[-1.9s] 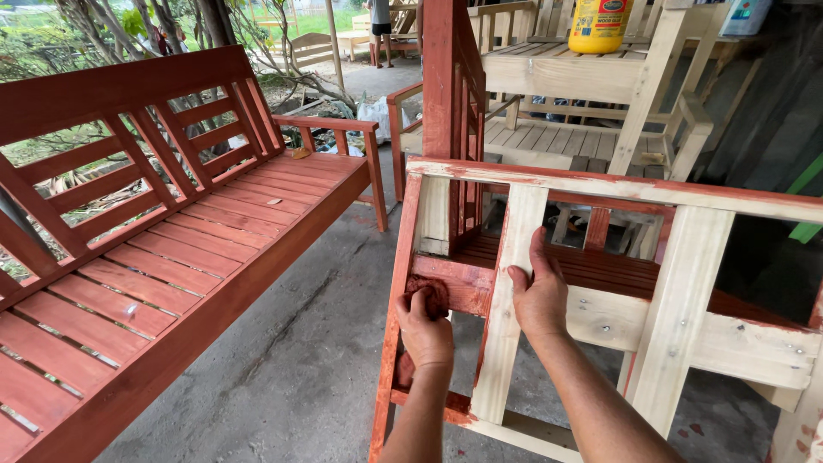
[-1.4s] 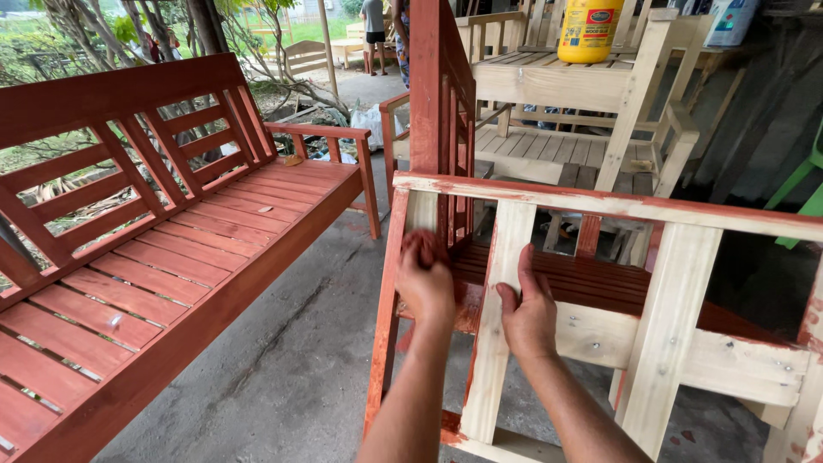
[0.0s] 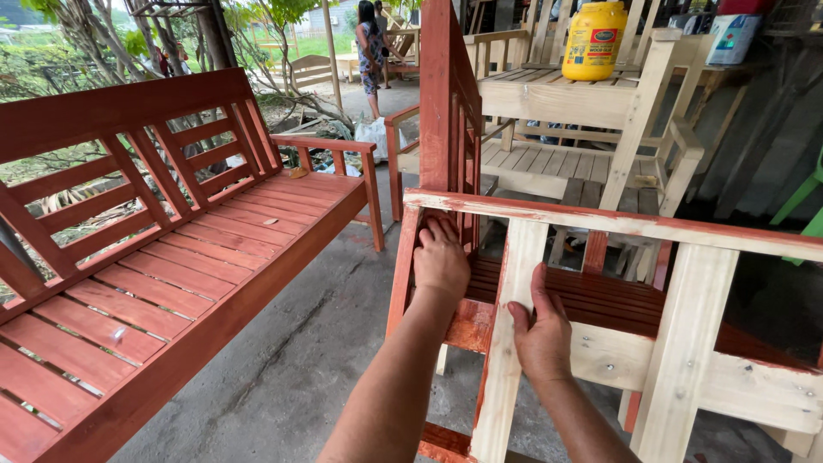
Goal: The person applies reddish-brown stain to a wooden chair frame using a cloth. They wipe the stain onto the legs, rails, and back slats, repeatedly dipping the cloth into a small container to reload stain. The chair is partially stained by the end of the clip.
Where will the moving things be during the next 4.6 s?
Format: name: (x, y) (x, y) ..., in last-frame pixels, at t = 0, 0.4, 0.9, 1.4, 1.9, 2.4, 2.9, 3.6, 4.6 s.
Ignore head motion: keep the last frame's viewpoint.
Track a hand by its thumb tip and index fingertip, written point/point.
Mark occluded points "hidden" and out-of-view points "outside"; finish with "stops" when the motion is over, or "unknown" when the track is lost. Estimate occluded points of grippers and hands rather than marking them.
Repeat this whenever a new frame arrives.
stain-soaked reddish cloth: (438, 229) (446, 331) (438, 325) (413, 250) (427, 229) (446, 303) (444, 224) (448, 336) (448, 341)
partly stained wooden armchair: (579, 324) (577, 325) (576, 322) (576, 319) (577, 324) (582, 321) (588, 318) stops
left hand: (453, 248)/(438, 219) (455, 277)/(441, 283) (447, 281)/(440, 279) (443, 263)/(431, 253) (454, 238)/(444, 240) (450, 254)/(458, 230) (463, 245)/(444, 209) (463, 281)/(457, 283) (463, 288)/(451, 284)
right hand: (510, 303)/(540, 262) (509, 302)/(537, 259) (508, 302)/(536, 260) (507, 299)/(534, 258) (509, 306)/(537, 264) (513, 300)/(544, 259) (520, 297)/(551, 254) stops

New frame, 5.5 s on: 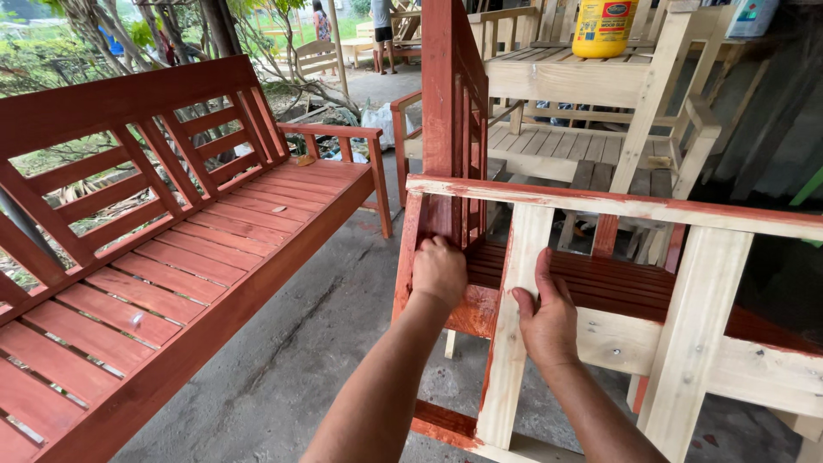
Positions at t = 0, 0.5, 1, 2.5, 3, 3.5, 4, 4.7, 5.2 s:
stain-soaked reddish cloth: (435, 244) (423, 272) (435, 311) (418, 262) (424, 243) (427, 251) (428, 249) (420, 254) (450, 238)
left hand: (454, 269)/(443, 266) (462, 264)/(450, 270) (448, 255)/(444, 228) (457, 267)/(447, 248) (446, 257)/(444, 253) (466, 251)/(460, 252) (464, 245)/(459, 247) (450, 256)/(442, 255) (452, 230)/(452, 204)

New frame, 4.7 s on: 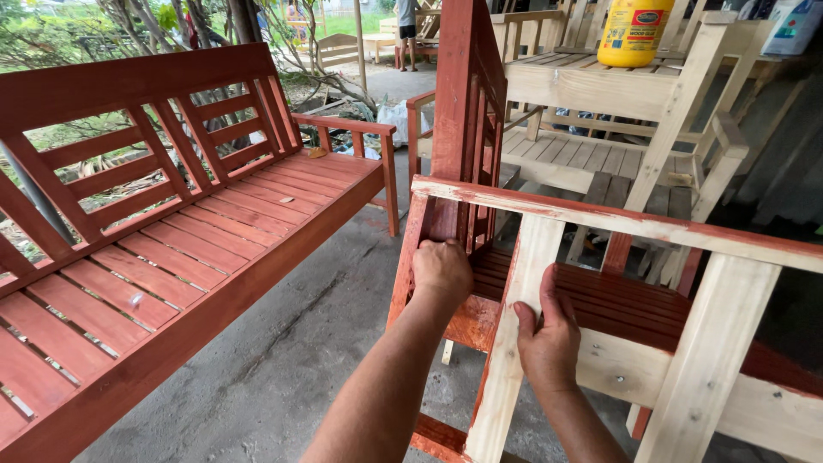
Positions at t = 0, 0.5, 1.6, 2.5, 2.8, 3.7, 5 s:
stain-soaked reddish cloth: (427, 255) (459, 241) (449, 297) (442, 279) (459, 327) (437, 240) (451, 193)
partly stained wooden armchair: (592, 327) (585, 318) (604, 328) (607, 337) (601, 335) (597, 335) (604, 330)
left hand: (457, 259)/(450, 258) (461, 233)/(463, 207) (455, 269)/(459, 261) (487, 277)/(479, 276) (476, 280)/(474, 282) (421, 201)/(422, 199) (460, 209)/(463, 193)
right hand: (516, 303)/(550, 263) (512, 294)/(547, 256) (540, 300)/(575, 261) (543, 310)/(579, 273) (541, 310)/(575, 273) (538, 311)/(574, 273) (546, 305)/(582, 267)

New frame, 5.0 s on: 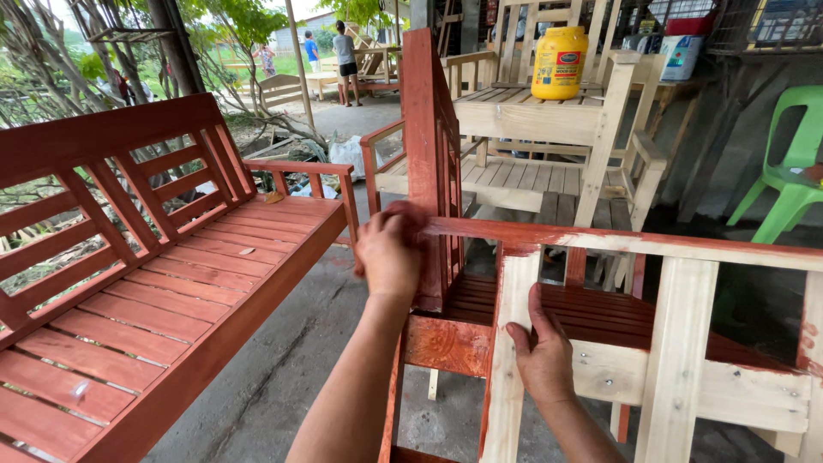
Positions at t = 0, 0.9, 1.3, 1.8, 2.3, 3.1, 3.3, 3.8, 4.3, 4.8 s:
stain-soaked reddish cloth: (401, 225) (383, 249) (386, 305) (397, 314) (474, 310) (480, 319) (479, 341) (516, 273) (513, 283) (507, 294)
partly stained wooden armchair: (562, 340) (562, 344) (557, 342) (557, 341) (568, 335) (570, 335) (567, 334) (567, 333) (561, 326) (558, 320)
left hand: (411, 240)/(412, 224) (411, 271)/(400, 236) (435, 307)/(433, 301) (445, 301)/(443, 303) (491, 343)/(494, 318) (489, 340)/(495, 317) (484, 365)/(488, 337) (530, 302)/(543, 269) (537, 327)/(534, 277) (516, 319)/(527, 283)
right hand: (506, 323)/(533, 281) (505, 328)/(532, 287) (501, 326)/(529, 284) (502, 326)/(531, 285) (512, 319)/(542, 278) (519, 320)/(542, 278) (519, 322)/(541, 280) (534, 333)/(540, 302) (556, 382)/(551, 323) (563, 370)/(545, 319)

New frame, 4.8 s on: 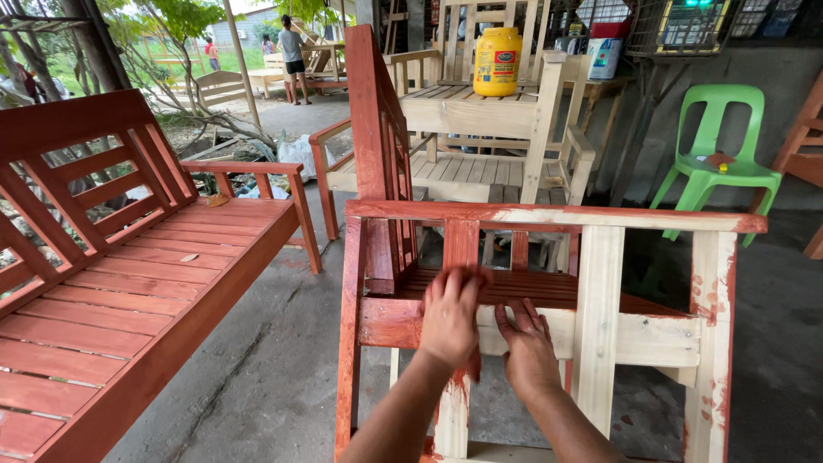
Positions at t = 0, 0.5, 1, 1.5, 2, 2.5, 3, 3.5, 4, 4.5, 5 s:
stain-soaked reddish cloth: (460, 286) (468, 255) (466, 359) (482, 228) (493, 280) (466, 389) (448, 413) (417, 360) (366, 286) (411, 299) (404, 297)
partly stained wooden armchair: (509, 306) (515, 297) (514, 293) (525, 292) (534, 290) (522, 285) (505, 277) (480, 277) (490, 281) (491, 280) (489, 274)
left hand: (470, 308)/(479, 274) (483, 285)/(481, 243) (477, 392)/(485, 352) (495, 240)/(501, 216) (504, 316)/(513, 277) (483, 426)/(495, 387) (451, 447)/(469, 419) (400, 334)/(401, 315) (365, 286)/(353, 268) (417, 314)/(423, 295) (416, 309)/(414, 292)
right hand: (516, 353)/(497, 306) (519, 342)/(501, 296) (521, 337)/(506, 292) (528, 338)/(512, 290) (539, 337)/(523, 296) (523, 331)/(509, 286) (508, 320)/(494, 278) (472, 324)/(464, 282) (486, 326)/(475, 286) (499, 321)/(495, 277) (555, 313)/(573, 274)

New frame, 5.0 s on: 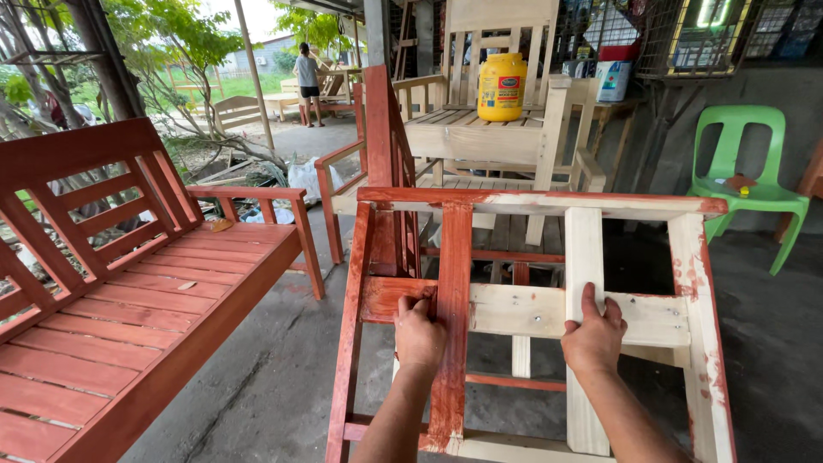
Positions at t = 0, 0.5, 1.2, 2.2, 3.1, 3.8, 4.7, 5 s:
stain-soaked reddish cloth: (422, 309) (415, 340) (530, 238) (488, 255) (721, 272) (508, 275) (504, 365) (511, 363)
partly stained wooden armchair: (504, 288) (503, 303) (494, 344) (495, 346) (478, 354) (494, 353) (489, 341) (488, 335)
left hand: (434, 321)/(431, 304) (410, 332)/(409, 319) (565, 265)/(554, 226) (507, 247)/(511, 248) (813, 308)/(816, 299) (545, 253)/(548, 249) (532, 396)/(529, 354) (527, 397)/(528, 355)
right hand: (572, 326)/(589, 287) (569, 346)/(610, 300) (572, 407)/(630, 364) (574, 411)/(620, 372) unknown

